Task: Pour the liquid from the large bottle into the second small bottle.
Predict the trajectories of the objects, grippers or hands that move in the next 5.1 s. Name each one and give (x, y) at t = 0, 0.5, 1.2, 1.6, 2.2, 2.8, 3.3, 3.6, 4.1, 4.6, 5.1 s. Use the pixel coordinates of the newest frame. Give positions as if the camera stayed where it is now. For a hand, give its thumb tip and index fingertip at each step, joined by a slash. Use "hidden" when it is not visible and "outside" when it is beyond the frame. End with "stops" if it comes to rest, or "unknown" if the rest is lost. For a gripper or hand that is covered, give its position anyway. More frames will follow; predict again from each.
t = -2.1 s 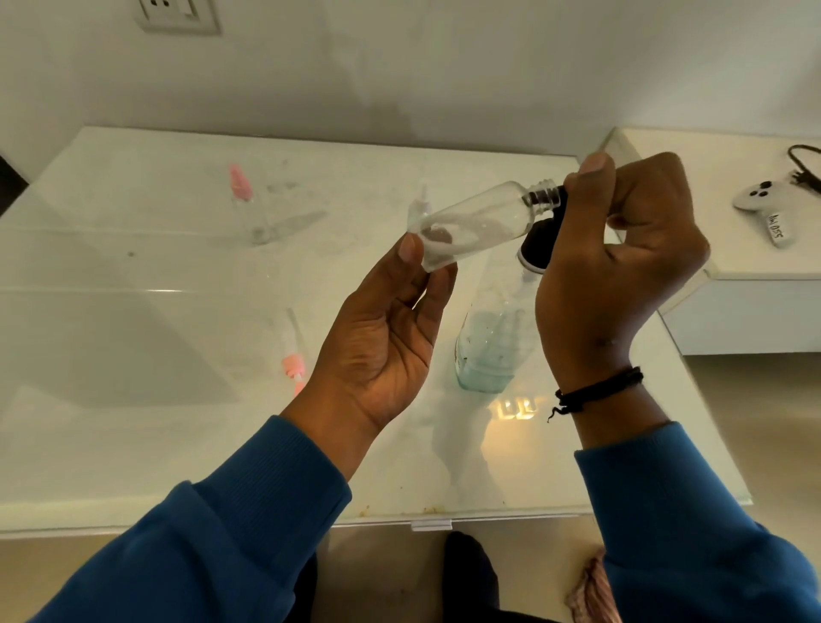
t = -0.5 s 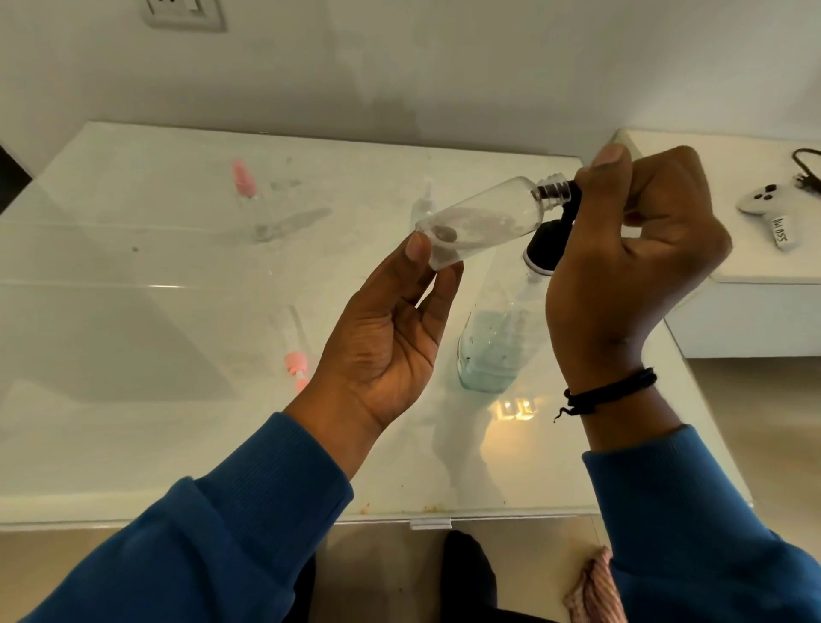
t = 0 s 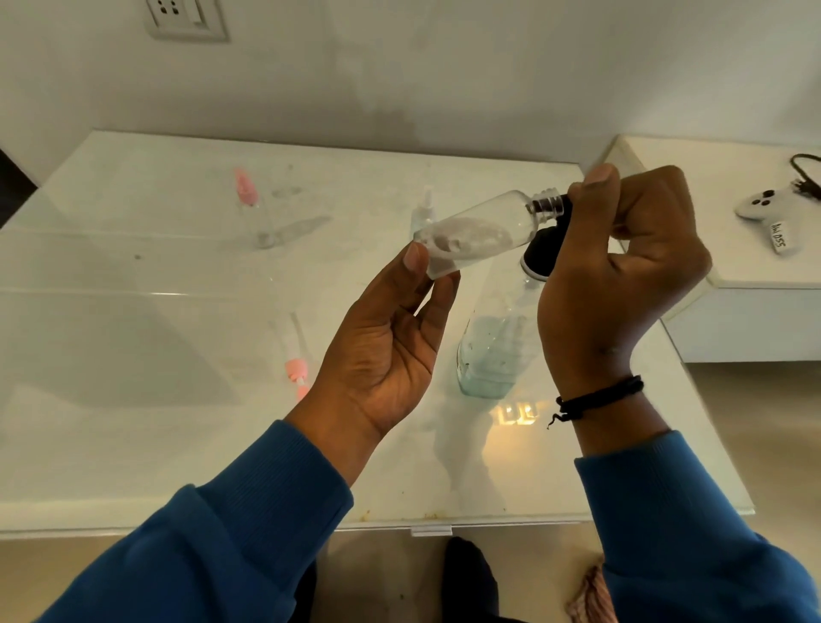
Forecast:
right hand: (614, 179)/(577, 236) (617, 165)/(580, 216) (611, 178)/(577, 235) (612, 187)/(575, 240) (613, 179)/(578, 231) (620, 170)/(579, 216) (611, 183)/(575, 228) (610, 184)/(573, 233) (616, 165)/(583, 220) (611, 180)/(579, 232) (616, 170)/(582, 222)

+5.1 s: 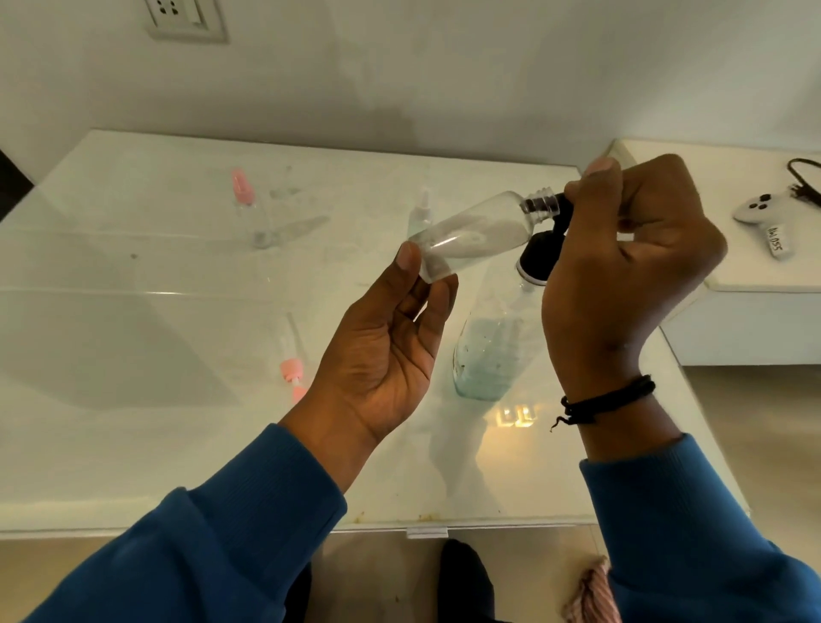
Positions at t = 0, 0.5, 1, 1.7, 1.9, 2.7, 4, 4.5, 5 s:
right hand: (612, 171)/(578, 223) (607, 186)/(577, 237) (611, 176)/(575, 229) (607, 182)/(575, 234) (612, 177)/(579, 227) (602, 184)/(570, 237) (600, 185)/(567, 241) (612, 175)/(579, 231) (604, 184)/(572, 242)

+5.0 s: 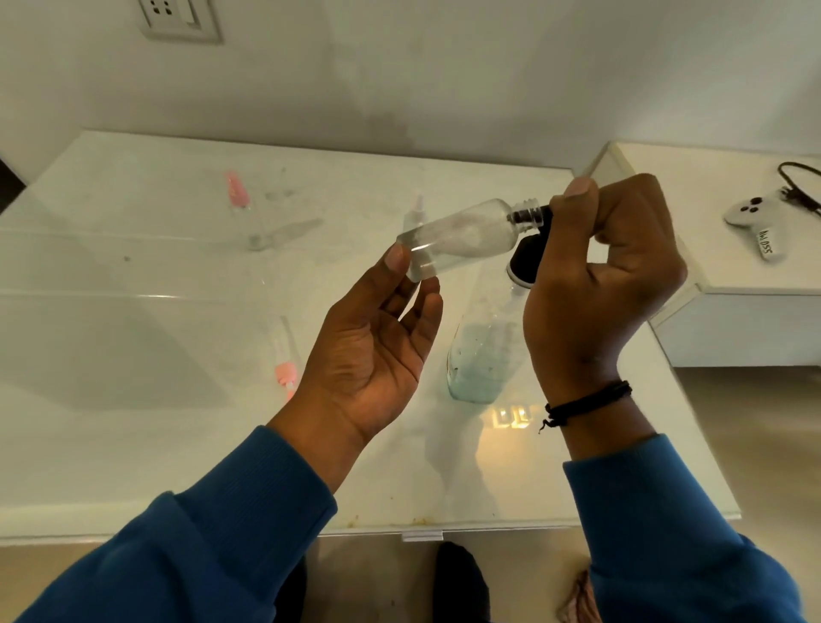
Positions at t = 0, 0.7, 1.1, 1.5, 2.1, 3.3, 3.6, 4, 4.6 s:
left hand: (408, 256)/(420, 246) (408, 256)/(423, 249) (412, 257)/(424, 242) (411, 263)/(424, 247) (410, 261)/(424, 248) (402, 252)/(435, 253) stops

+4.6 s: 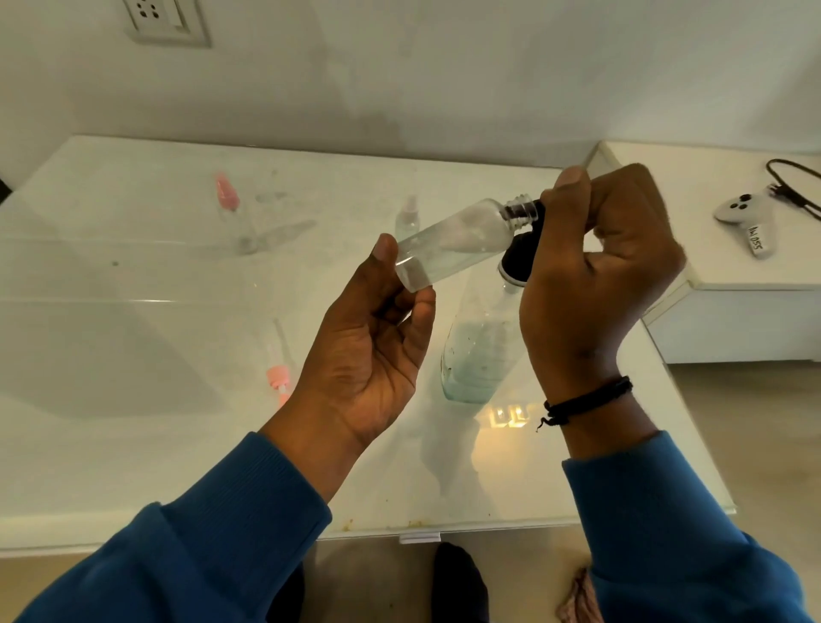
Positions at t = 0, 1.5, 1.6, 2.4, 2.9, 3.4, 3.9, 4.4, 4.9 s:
left hand: (391, 249)/(430, 252) (402, 252)/(418, 240) (402, 253)/(419, 239) (408, 270)/(417, 245) (418, 272)/(418, 239) (410, 277)/(412, 246) (422, 271)/(416, 246) (399, 262)/(411, 249) (399, 262)/(418, 249)

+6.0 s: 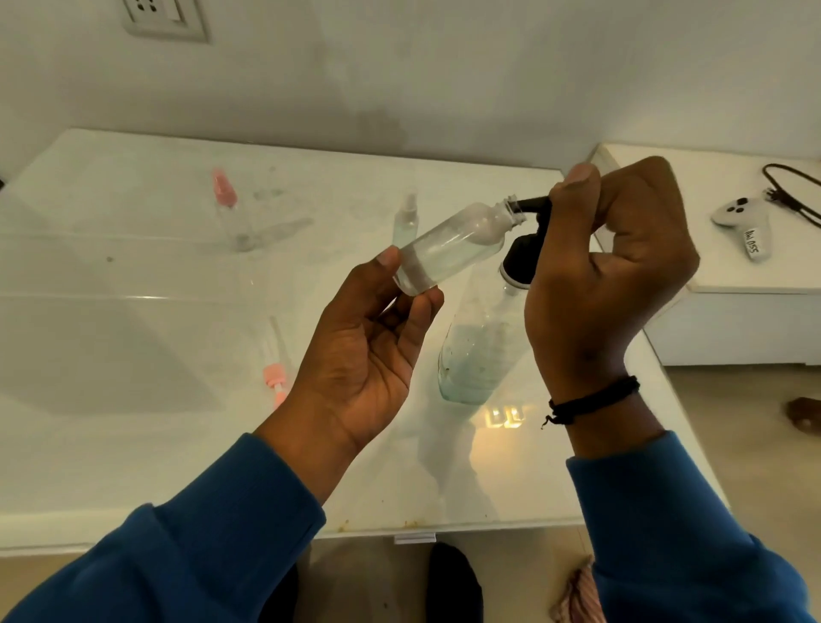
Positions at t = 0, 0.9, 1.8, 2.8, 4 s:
small clear plastic bottle: (454, 245) (455, 251) (454, 251) (434, 257) (382, 211)
left hand: (402, 260)/(421, 257) (403, 260)/(430, 268) (401, 261)/(432, 271) (385, 270)/(424, 280) (383, 252)/(352, 209)
right hand: (600, 183)/(563, 236) (594, 188)/(556, 239) (589, 185)/(553, 239) (589, 169)/(560, 221) (386, 133)/(430, 178)

